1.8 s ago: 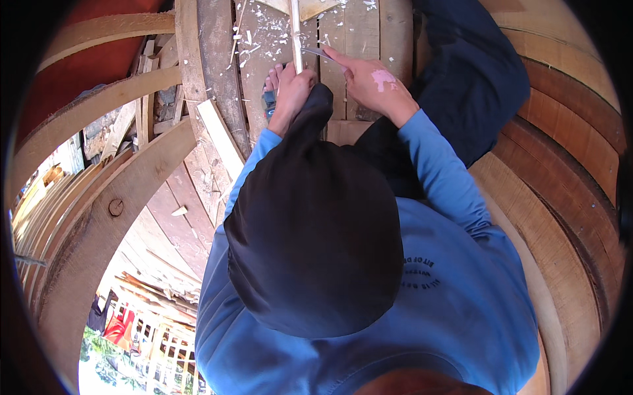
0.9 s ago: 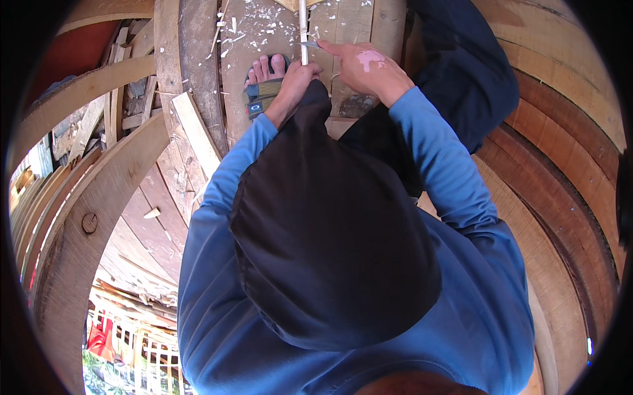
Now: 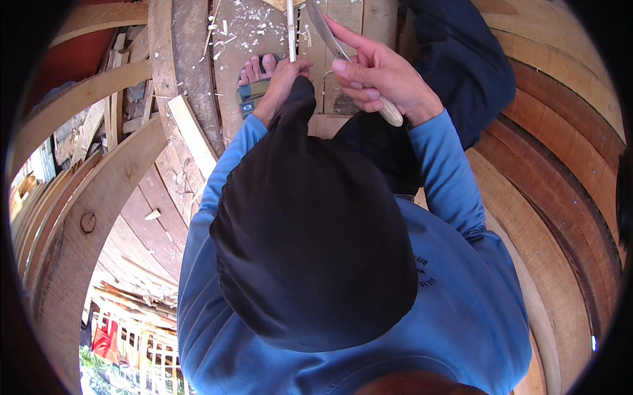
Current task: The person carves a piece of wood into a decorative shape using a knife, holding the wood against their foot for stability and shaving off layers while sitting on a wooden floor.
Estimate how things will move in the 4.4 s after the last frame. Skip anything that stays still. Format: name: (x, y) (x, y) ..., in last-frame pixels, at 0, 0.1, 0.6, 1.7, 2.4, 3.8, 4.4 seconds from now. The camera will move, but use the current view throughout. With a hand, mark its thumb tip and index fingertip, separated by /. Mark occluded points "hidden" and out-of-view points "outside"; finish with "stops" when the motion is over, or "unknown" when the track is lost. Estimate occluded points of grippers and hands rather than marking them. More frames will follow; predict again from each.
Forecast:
carved notched wooden piece: (291, 27) (291, 26) (295, 23) (302, 20) stops
curved knife with wooden handle: (342, 55) (347, 57) (367, 51) (367, 50) (361, 58) (366, 55) (365, 50)
left hand: (311, 67)/(307, 74) (312, 66)/(307, 74) (299, 60)/(277, 46) (324, 81)/(321, 71) (320, 82)/(317, 77) (218, 64)/(220, 52) (322, 69)/(325, 74)
right hand: (333, 68)/(318, 25) (338, 75)/(318, 26) (344, 85)/(342, 0) (344, 81)/outside (348, 89)/(337, 10) (336, 94)/(344, 1) (327, 72)/outside

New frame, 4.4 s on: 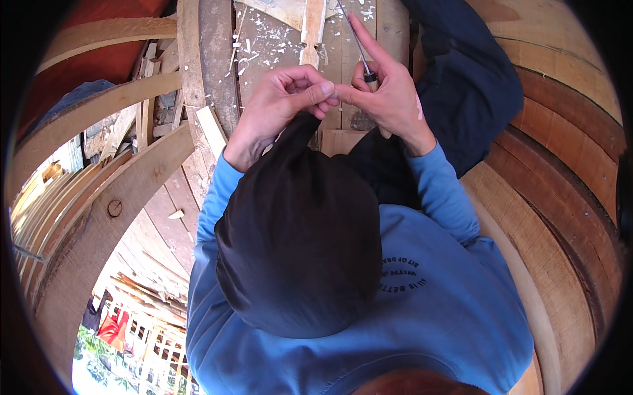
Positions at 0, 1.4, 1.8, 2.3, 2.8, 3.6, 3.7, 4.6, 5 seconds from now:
carved notched wooden piece: (312, 39) (312, 39) (312, 39) (312, 39) (311, 40) (295, 43) stops
curved knife with wooden handle: (366, 67) (383, 77) (376, 77) (358, 94) (378, 81) (324, 63) (323, 63) (309, 55) (306, 54)
left hand: (328, 86)/(333, 91) (277, 54)/(277, 53) (349, 89)/(348, 87) (331, 89)/(335, 96) (323, 76)/(294, 66) (304, 72)/(294, 80) stops
right hand: (333, 89)/(352, 19) (356, 84)/(376, 39) (345, 88)/(366, 37) (331, 102)/(344, 54) (358, 80)/(369, 47) (336, 69)/(318, 53) (333, 67)/(313, 52) (332, 67)/(315, 50) (317, 63)/(317, 62)

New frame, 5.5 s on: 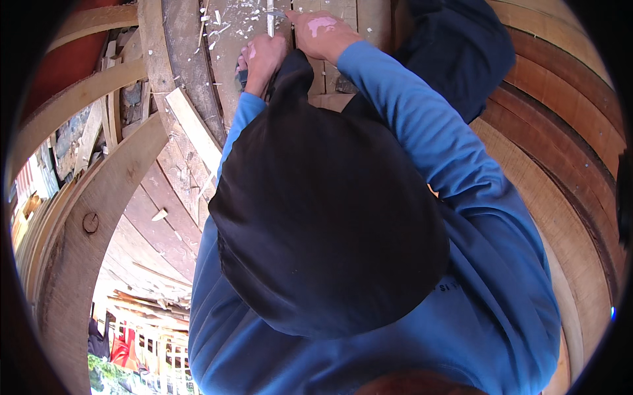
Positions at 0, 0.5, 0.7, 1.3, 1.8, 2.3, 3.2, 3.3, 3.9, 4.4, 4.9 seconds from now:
carved notched wooden piece: (270, 14) (267, 18) (267, 19) (265, 14) (268, 16) (264, 15) (267, 19) (267, 19) outside outside outside
curved knife with wooden handle: (282, 14) (279, 19) (278, 18) (275, 15) (280, 14) (275, 16) (278, 13) (278, 13) outside outside outside
left hand: (280, 37)/(273, 48) (279, 38)/(269, 49) (280, 36)/(271, 47) (277, 36)/(267, 47) (277, 37)/(267, 48) (277, 33)/(267, 44) (279, 32)/(271, 43) (279, 32)/(271, 42) outside/(276, 14) outside outside
right hand: (298, 26)/(294, 21) (296, 24)/(296, 21) (292, 27)/(295, 30) (289, 30)/(287, 22) (294, 24)/(297, 25) (283, 32)/(289, 24) (292, 33)/(294, 23) (293, 33)/(295, 21) (296, 10)/outside outside outside

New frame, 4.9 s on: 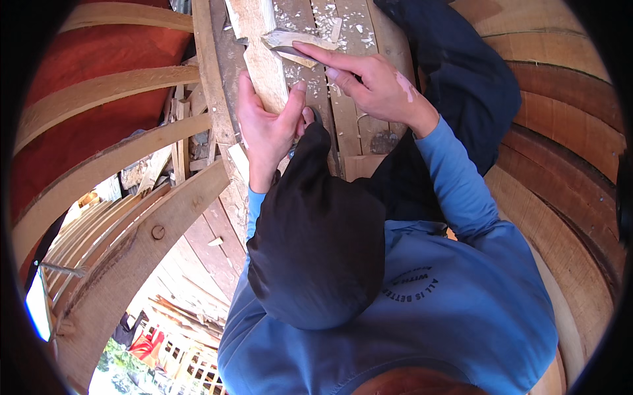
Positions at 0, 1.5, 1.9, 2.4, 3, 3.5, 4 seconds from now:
carved notched wooden piece: (257, 39) (256, 38) (270, 31) (266, 48) (293, 69) (296, 71) (294, 74)
curved knife with wooden handle: (299, 52) (278, 34) (289, 27) (335, 53) (341, 79) (332, 81) (319, 74)
left hand: (305, 84)/(279, 75) (301, 63)/(292, 68) (308, 63)/(300, 70) (303, 89)/(294, 89) (300, 113)/(298, 117) (307, 121)/(304, 108) (302, 136)/(290, 109)
right hand: (337, 74)/(299, 48) (303, 71)/(291, 35) (300, 79)/(300, 38) (338, 66)/(323, 43) (357, 82)/(320, 60) (354, 84)/(312, 68) (368, 86)/(314, 74)

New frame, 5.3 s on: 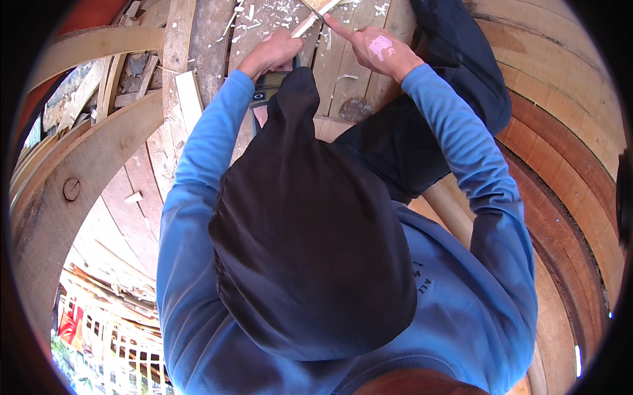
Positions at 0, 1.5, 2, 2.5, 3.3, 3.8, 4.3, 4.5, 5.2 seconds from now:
carved notched wooden piece: (315, 16) (306, 26) (305, 24) (305, 28) (307, 27) (307, 24) (302, 16) outside outside
curved knife with wooden handle: (320, 15) (338, 27) (335, 29) (327, 23) (346, 32) (342, 33) (375, 40) (375, 39) outside
left hand: (300, 42)/(288, 55) (297, 43)/(290, 55) (298, 42)/(288, 55) (298, 46)/(290, 58) (299, 44)/(290, 59) (297, 45)/(287, 58) (305, 43)/(289, 53) (296, 24)/(277, 39) (283, 16)/(270, 18)
right hand: (366, 44)/(328, 16) (361, 34)/(329, 11) (354, 31)/(327, 15) (356, 40)/(337, 14) (370, 36)/(346, 31) (362, 37)/(339, 26) (383, 46)/(360, 21) (380, 47)/(366, 17) (352, 36)/(347, 2)

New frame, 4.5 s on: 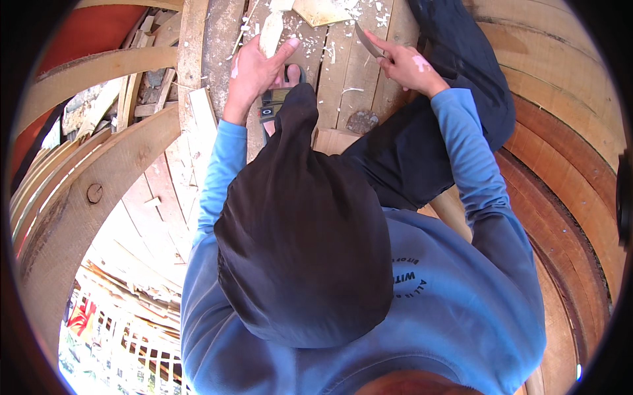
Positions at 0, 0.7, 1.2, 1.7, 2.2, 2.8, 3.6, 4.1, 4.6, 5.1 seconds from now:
carved notched wooden piece: (276, 16) (262, 3) outside outside outside outside outside outside outside outside
curved knife with wooden handle: (376, 51) (342, 11) (346, 22) outside (364, 29) (372, 37) (382, 39) outside outside outside
left hand: (297, 42)/(281, 57) (283, 36)/(272, 38) (297, 40)/(283, 36) (315, 30)/(303, 20) (338, 32)/(338, 21) (360, 28)/(371, 36) (358, 19)/(364, 15) (339, 10)/(353, 17) (334, 19)/(343, 16) (309, 0)/(310, 2)
right hand: (382, 59)/(366, 30) (355, 50)/(347, 15) (364, 47)/(353, 15) outside outside outside outside outside outside outside

